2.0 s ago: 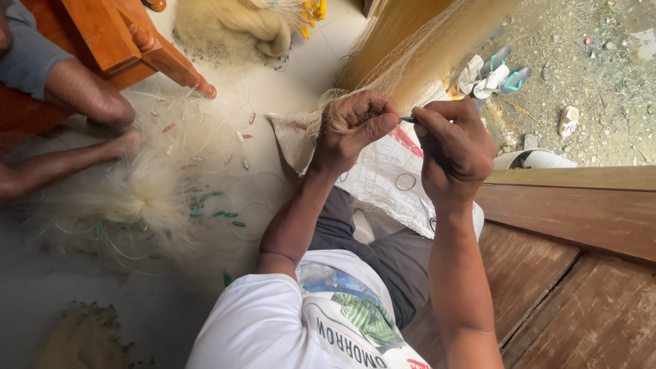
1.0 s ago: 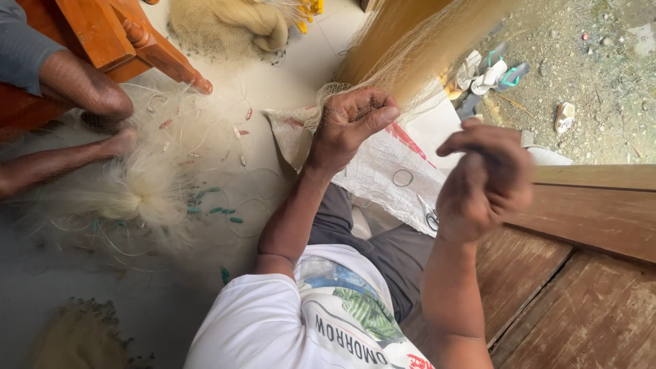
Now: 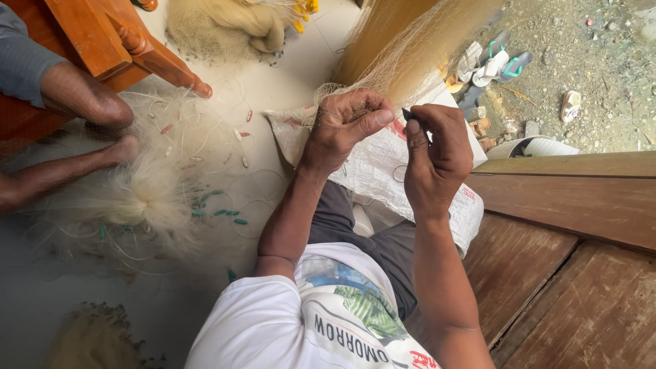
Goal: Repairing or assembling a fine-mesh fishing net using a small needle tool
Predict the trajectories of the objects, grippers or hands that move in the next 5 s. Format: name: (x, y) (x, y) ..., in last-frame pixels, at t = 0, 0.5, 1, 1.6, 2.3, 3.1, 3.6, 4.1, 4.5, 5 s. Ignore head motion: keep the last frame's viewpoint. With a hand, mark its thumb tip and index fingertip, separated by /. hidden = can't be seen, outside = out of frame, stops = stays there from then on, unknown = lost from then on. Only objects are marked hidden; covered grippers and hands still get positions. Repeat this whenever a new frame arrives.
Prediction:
small black netting needle: (409, 116) (415, 117) (419, 112) (451, 126) (445, 129) (442, 146) (449, 149) (445, 156) (447, 173) (393, 224)
fine-mesh beige fishing net: (410, 53) (414, 55) (434, 32) (438, 25) (420, 42) (410, 43) (411, 48) (408, 53) (405, 57) (407, 71)
left hand: (391, 114)/(392, 116) (394, 113)/(395, 115) (407, 109)/(408, 111) (399, 100)/(400, 100) (384, 102)/(395, 106) (379, 108)/(383, 103) (372, 109)/(376, 104) (368, 110)/(373, 106) (369, 116)/(375, 111) (366, 145)/(369, 142)
right hand: (414, 118)/(413, 107) (419, 119)/(422, 111) (415, 111)/(443, 80) (471, 135)/(468, 132) (427, 118)/(429, 109) (425, 125)/(423, 125) (431, 128)/(430, 127) (430, 136)/(430, 135) (429, 156)/(427, 154) (379, 205)/(372, 209)

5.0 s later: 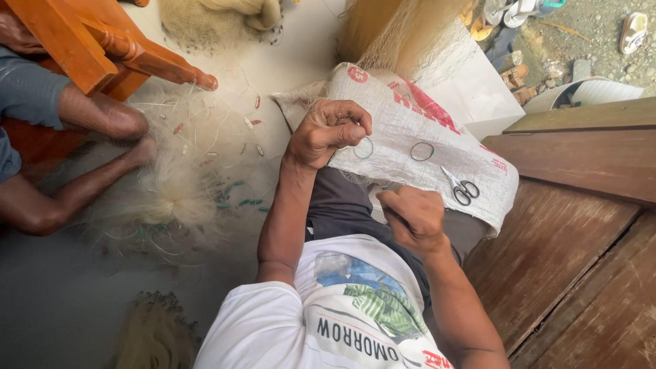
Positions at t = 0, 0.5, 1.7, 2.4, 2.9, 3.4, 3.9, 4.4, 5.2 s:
small black netting needle: (402, 218) (394, 182) (447, 222) (433, 218) (436, 217) (449, 127) (418, 104) (407, 127) (407, 118)
fine-mesh beige fishing net: (402, 39) (374, 25) (391, 54) (410, 58) (405, 58) (394, 52) (386, 44) stops
left hand: (363, 133)/(367, 129) (343, 103)/(350, 97) (365, 112)/(369, 112) (345, 108)/(350, 107) (343, 104)/(346, 100) (354, 124)/(361, 122) (355, 129)/(362, 125) (349, 124)/(352, 129) (378, 122)/(364, 125)
right hand: (384, 199)/(377, 204) (376, 170)/(371, 165) (438, 229)/(446, 210) (425, 226)/(432, 211) (429, 223)/(434, 202) (454, 124)/(436, 120) (423, 95)/(406, 97) (421, 115)/(404, 125) (433, 112)/(422, 121)

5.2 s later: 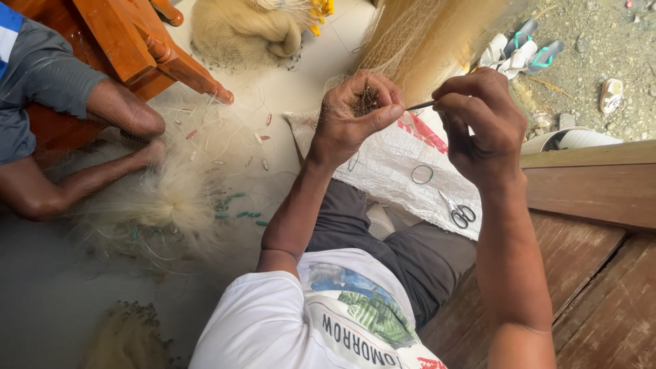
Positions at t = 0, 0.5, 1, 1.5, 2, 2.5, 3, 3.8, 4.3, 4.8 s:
small black netting needle: (425, 105) (429, 114) (424, 133) (367, 214) (429, 126) (423, 171) (418, 174) (447, 143) (436, 139) (425, 148)
fine-mesh beige fishing net: (415, 43) (421, 48) (424, 53) (427, 48) (427, 48) (436, 44) (431, 44) (424, 45) (420, 47) (414, 51)
left hand: (399, 108)/(386, 110) (424, 125)/(413, 121) (430, 129)/(419, 127) (419, 123)/(406, 124) (426, 130)/(413, 129) (416, 126)/(409, 128) (408, 125)/(396, 122) (406, 127)/(396, 127) (398, 122)/(392, 119) (400, 128)/(390, 126)
right hand: (449, 98)/(438, 109) (449, 133)/(429, 92) (404, 156)/(389, 143) (375, 215)/(363, 205) (427, 130)/(435, 121) (425, 163)/(416, 153) (417, 167)/(410, 164) (445, 110)/(443, 122) (440, 112)/(435, 116) (433, 121)/(423, 117)

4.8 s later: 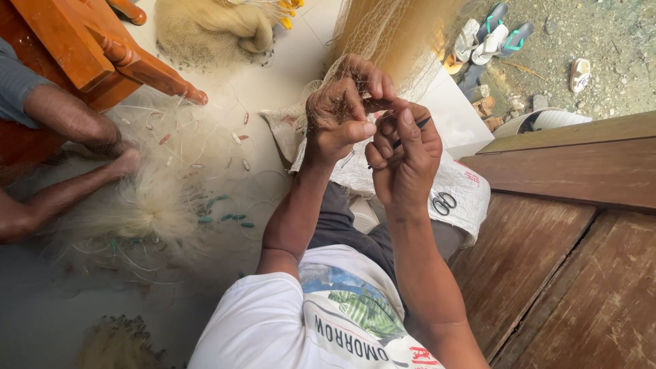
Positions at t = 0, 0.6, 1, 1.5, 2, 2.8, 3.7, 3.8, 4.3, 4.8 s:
small black netting needle: (400, 141) (401, 177) (410, 143) (408, 137) (392, 145) (398, 135) (401, 140) (400, 140) (395, 138) (384, 140)
fine-mesh beige fishing net: (379, 43) (395, 46) (392, 37) (390, 37) (391, 37) (386, 39) stops
left hand: (372, 123)/(361, 122) (394, 125)/(382, 131) (383, 125)/(372, 131) (378, 121)/(368, 123) (381, 113)/(373, 117) (377, 120)/(367, 121) (371, 112)/(361, 111) (372, 113)/(360, 111) (370, 109)/(359, 110) (372, 106)/(363, 109)
right hand: (406, 114)/(396, 110) (413, 157)/(408, 152) (403, 106)/(403, 121) (413, 108)/(408, 117) (398, 109)/(394, 117) (423, 98)/(394, 92) (400, 115)/(404, 117) (401, 112)/(403, 117) (394, 115)/(396, 119) (385, 117)/(391, 119)

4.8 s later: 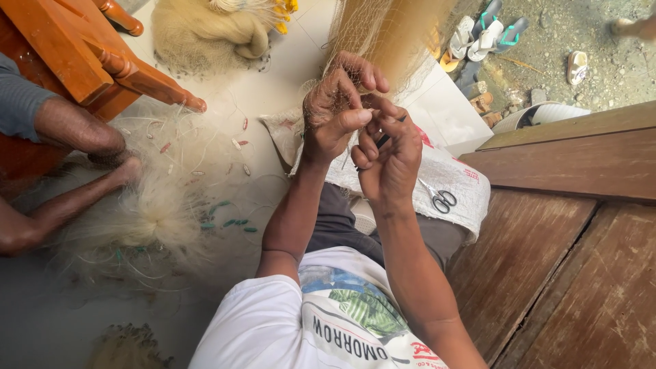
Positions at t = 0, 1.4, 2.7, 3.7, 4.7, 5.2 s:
small black netting needle: (382, 141) (437, 153) (442, 167) (439, 187) (375, 220) (386, 197)
fine-mesh beige fishing net: (377, 39) (382, 48) (387, 47) (381, 57) (382, 67) (375, 50)
left hand: (368, 109)/(360, 112) (369, 128)/(358, 135) (368, 131)/(353, 135) (356, 129)/(346, 135) (371, 147)/(355, 155) (344, 113)/(340, 114)
right hand: (383, 119)/(388, 121) (429, 155)/(436, 133) (417, 169)/(415, 170) (425, 190)/(419, 191) (359, 215)/(352, 223) (370, 194)/(362, 200)

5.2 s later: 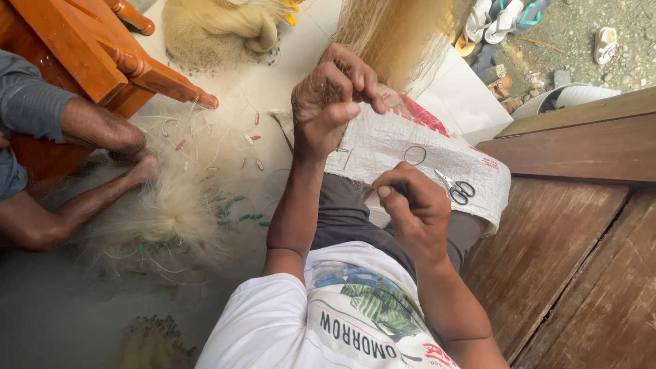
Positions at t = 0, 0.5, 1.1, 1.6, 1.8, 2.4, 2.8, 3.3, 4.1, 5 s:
small black netting needle: (401, 190) (398, 168) (412, 59) (338, 48) (338, 49) (412, 125) (393, 103) (399, 94) (410, 102) (400, 91)
fine-mesh beige fishing net: (387, 36) (391, 26) (379, 15) outside outside (394, 14) (401, 18) (408, 12) (403, 22) (388, 25)
left hand: (356, 104)/(352, 105) (372, 88)/(367, 86) (380, 86)/(380, 72) (388, 96)/(375, 67) (388, 95)/(371, 81) (380, 78)/(379, 72) (378, 82)/(374, 76) (387, 82)/(380, 78) (401, 96)/(394, 95) (391, 99)/(383, 96)
right hand: (384, 187)/(376, 193) (380, 163)/(373, 167) (390, 69)/(396, 70) (364, 59)/(371, 57) (360, 62)/(372, 55) (402, 134)/(414, 126) (395, 113)/(398, 113) (394, 85)/(401, 85) (425, 80)/(439, 74) (421, 78)/(407, 81)

